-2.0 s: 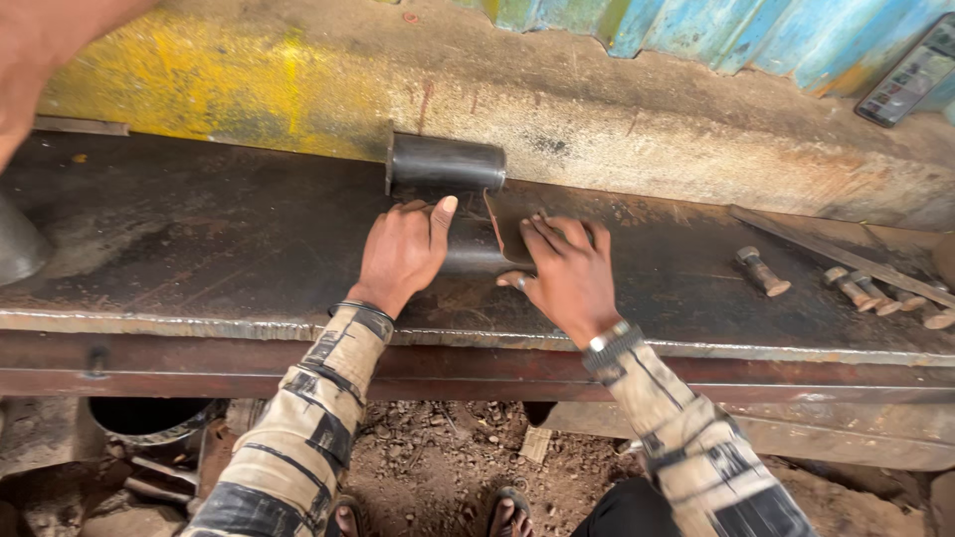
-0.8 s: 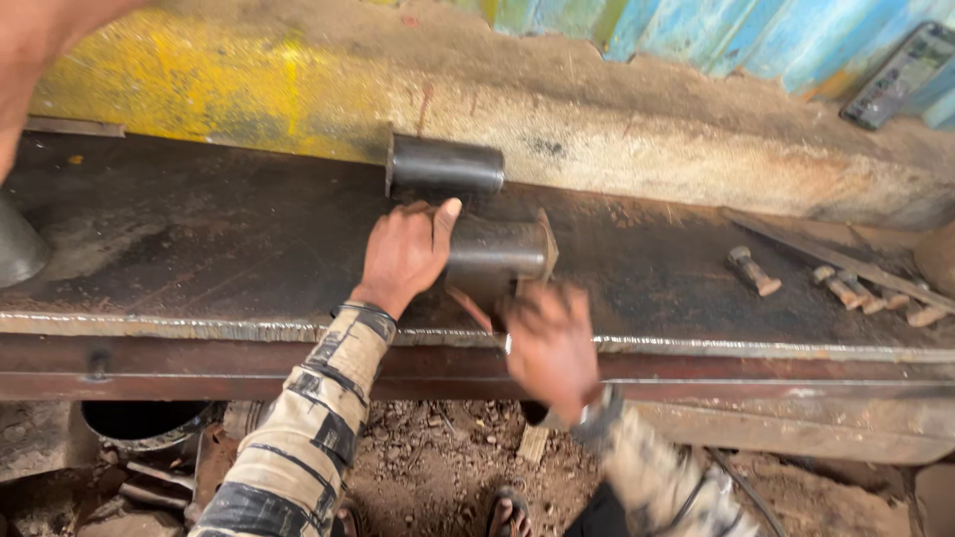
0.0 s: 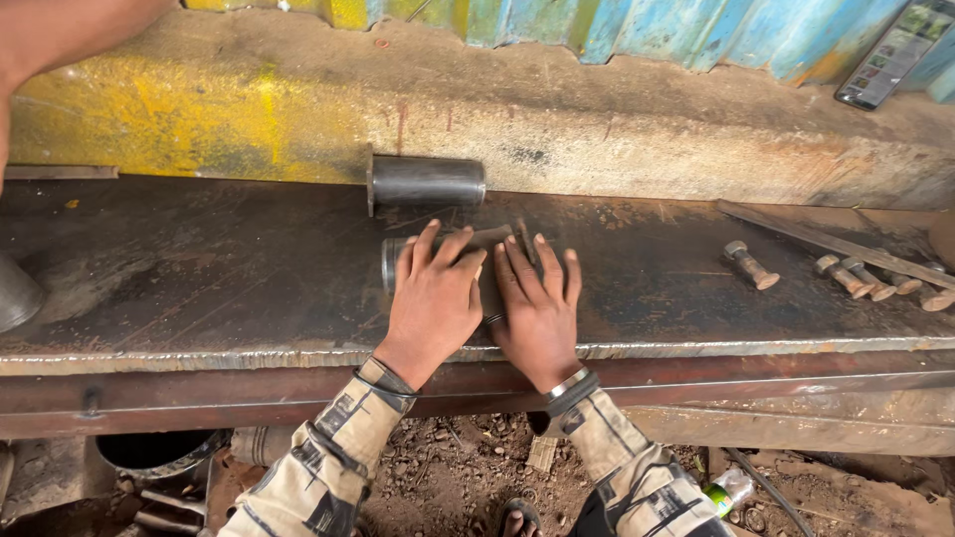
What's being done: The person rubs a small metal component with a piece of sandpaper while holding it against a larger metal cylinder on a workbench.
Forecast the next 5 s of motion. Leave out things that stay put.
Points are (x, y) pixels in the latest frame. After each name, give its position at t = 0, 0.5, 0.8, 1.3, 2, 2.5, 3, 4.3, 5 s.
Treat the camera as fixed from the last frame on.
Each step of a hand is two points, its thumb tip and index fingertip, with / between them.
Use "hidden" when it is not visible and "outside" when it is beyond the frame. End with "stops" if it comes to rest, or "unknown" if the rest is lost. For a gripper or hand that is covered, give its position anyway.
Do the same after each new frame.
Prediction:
piece of brown sandpaper: (489, 268) (498, 280) (488, 275) (488, 261) (488, 255) (483, 249) hidden (483, 244) (488, 239)
left hand: (472, 277)/(480, 251) (469, 270)/(498, 236) (456, 301)/(474, 250) (518, 334)/(530, 304) (520, 272)/(512, 233) (519, 255)/(513, 227) (514, 239)/(509, 229) (524, 316)/(511, 234) (535, 313)/(515, 229)
right hand: (503, 298)/(502, 249) (494, 279)/(499, 231) (495, 277)/(500, 239) (498, 282)/(502, 237) (522, 229)/(502, 212) (527, 226)/(510, 209) (531, 230)/(511, 214) stops

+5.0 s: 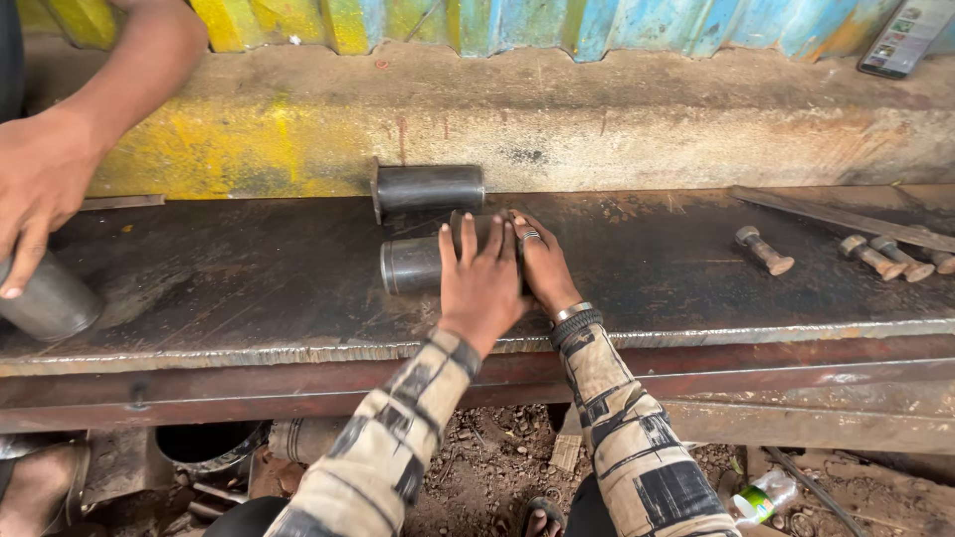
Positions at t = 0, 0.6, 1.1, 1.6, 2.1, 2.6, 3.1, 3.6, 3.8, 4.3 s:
piece of brown sandpaper: (482, 234) (482, 231) (480, 234) (478, 236) (482, 243) (481, 237) (481, 240) (493, 260) hidden hidden
left hand: (531, 303)/(507, 223) (520, 292)/(501, 229) (524, 296)/(502, 234) (520, 310)/(507, 232) (506, 295)/(509, 234) (505, 278)/(504, 227) (501, 284)/(501, 244) (505, 252)/(501, 228) (512, 266)/(498, 238) (505, 244)/(497, 234)

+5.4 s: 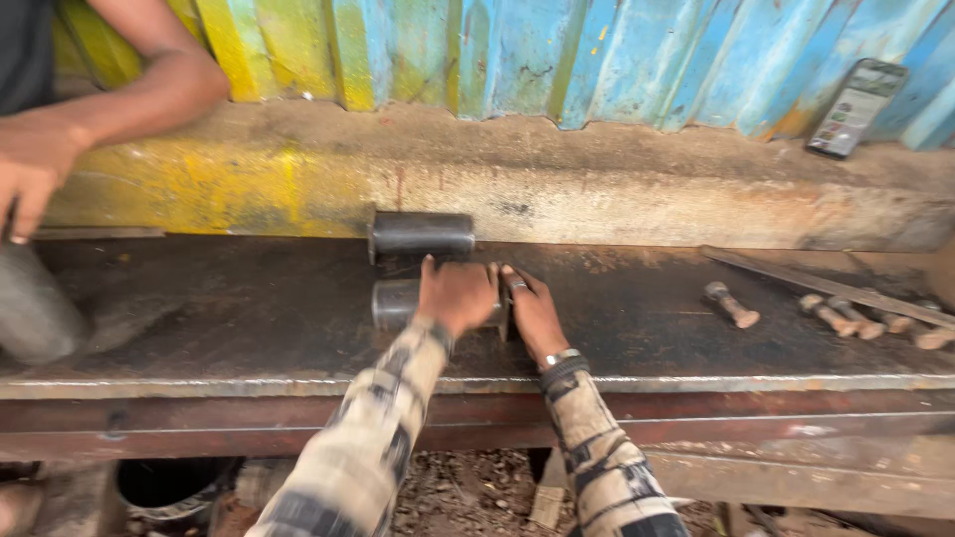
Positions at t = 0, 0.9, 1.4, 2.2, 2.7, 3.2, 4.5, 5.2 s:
left hand: (490, 278)/(480, 283) (509, 347)/(490, 274) (516, 356)/(487, 267) (527, 363)/(485, 268) (539, 378)/(492, 275) (500, 360)/(459, 274) (513, 359)/(481, 268) (520, 361)/(477, 283)
right hand: (509, 271)/(498, 267) (510, 272)/(501, 268) (509, 272)/(502, 269) (503, 274)/(498, 270) (515, 264)/(500, 271) (525, 321)/(526, 312) (527, 344)/(531, 330) (492, 265)/(482, 274)

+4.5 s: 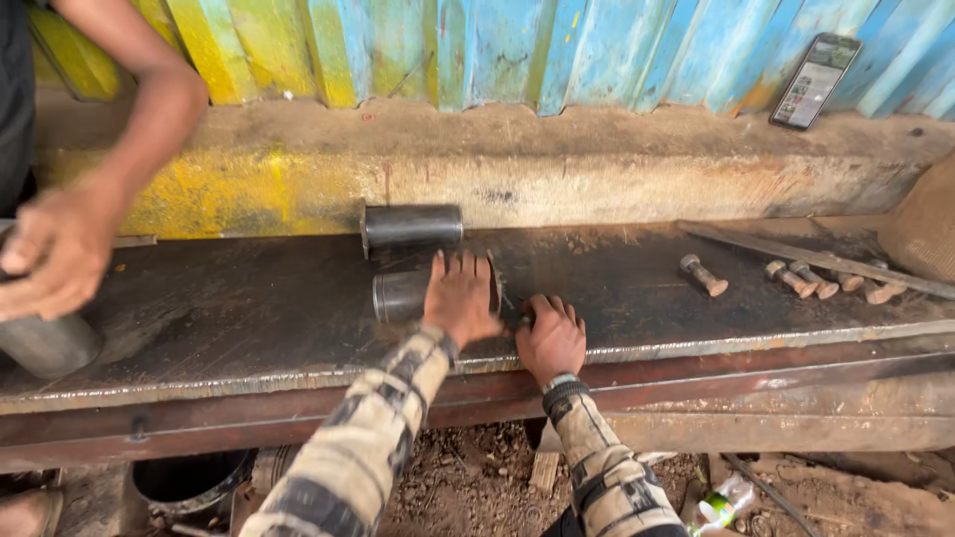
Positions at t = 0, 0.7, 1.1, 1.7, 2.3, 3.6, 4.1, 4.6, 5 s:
steel cylinder with square end plate: (434, 294) (434, 298) (429, 294) (443, 309) (444, 306) (443, 313) (442, 304) stops
left hand: (512, 338)/(479, 255) (518, 339)/(475, 269) (520, 343)/(473, 273) (533, 353)/(478, 277) (529, 365)/(489, 270) (547, 321)/(494, 276) (546, 302)/(485, 288) (548, 316)/(495, 266) (434, 299)/(416, 261)
right hand: (524, 324)/(527, 311) (489, 252)/(479, 261) (488, 255)/(476, 263) (492, 260)/(478, 268) (497, 261)/(483, 255) (493, 278)/(499, 253) (505, 267)/(498, 256) (509, 251)/(484, 261) (507, 250)/(482, 262)

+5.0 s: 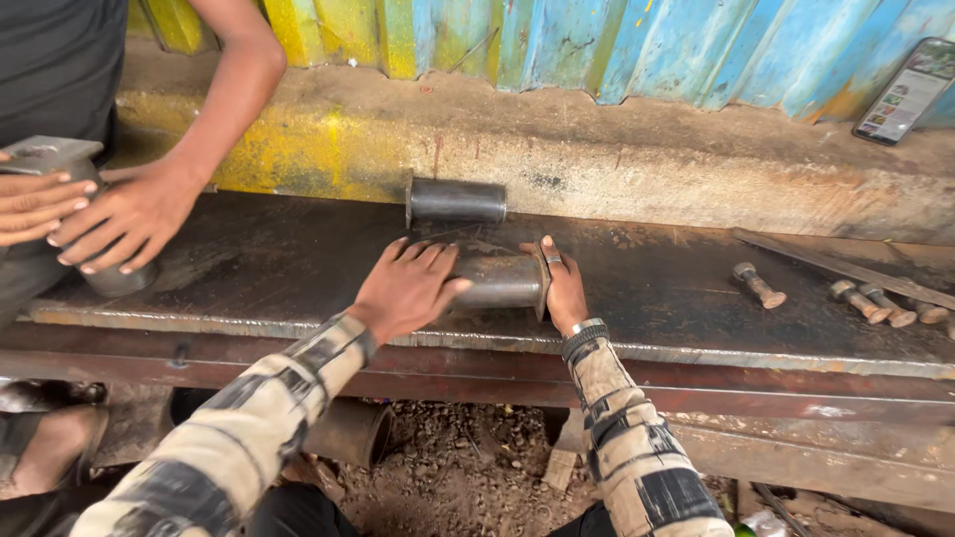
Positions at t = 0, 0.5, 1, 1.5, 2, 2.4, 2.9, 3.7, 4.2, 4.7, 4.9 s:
piece of brown sandpaper: (425, 265) hidden hidden hidden hidden hidden (498, 251) (455, 271) (476, 281) (475, 305) (481, 281)
left hand: (470, 280)/(455, 240) (531, 314)/(509, 255) (519, 300)/(489, 255) (495, 246)/(473, 264) (504, 251)/(485, 258) (531, 290)/(502, 235) (554, 273)/(521, 237) (492, 305)/(464, 252) (515, 317)/(496, 251) (498, 349)/(495, 264) (521, 327)/(508, 251)
right hand: (549, 239)/(521, 250) (548, 242)/(522, 255) (551, 243)/(522, 246) (525, 275)/(530, 240) (527, 277)/(530, 241) (525, 276)/(529, 237) (532, 272)/(536, 236) (534, 299)/(518, 250) (533, 290)/(520, 244) (533, 294)/(518, 244) (527, 291)/(513, 240)

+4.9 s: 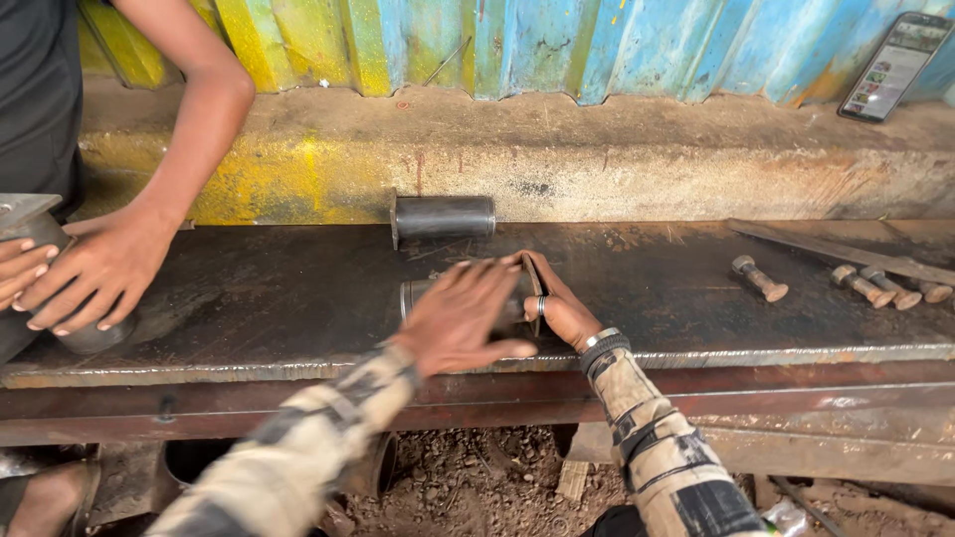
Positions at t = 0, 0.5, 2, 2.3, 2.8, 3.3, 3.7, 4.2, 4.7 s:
piece of brown sandpaper: (480, 303) hidden (444, 291) (445, 297) (441, 281) (442, 257) (469, 288) (485, 295) (489, 280)
left hand: (525, 349)/(506, 268) (488, 311)/(459, 285) (397, 253)/(434, 255) (389, 260)/(418, 244) (375, 255)/(423, 246) (364, 255)/(408, 239) (366, 254)/(431, 249) (373, 255)/(437, 258) (371, 257)/(418, 252)
right hand: (528, 309)/(511, 257) (528, 308)/(512, 261) (432, 297)/(438, 263) (423, 298)/(435, 270) (429, 278)/(451, 266) (439, 264)/(445, 238) (489, 283)/(474, 228) (485, 301)/(472, 246) (444, 265)/(463, 269)

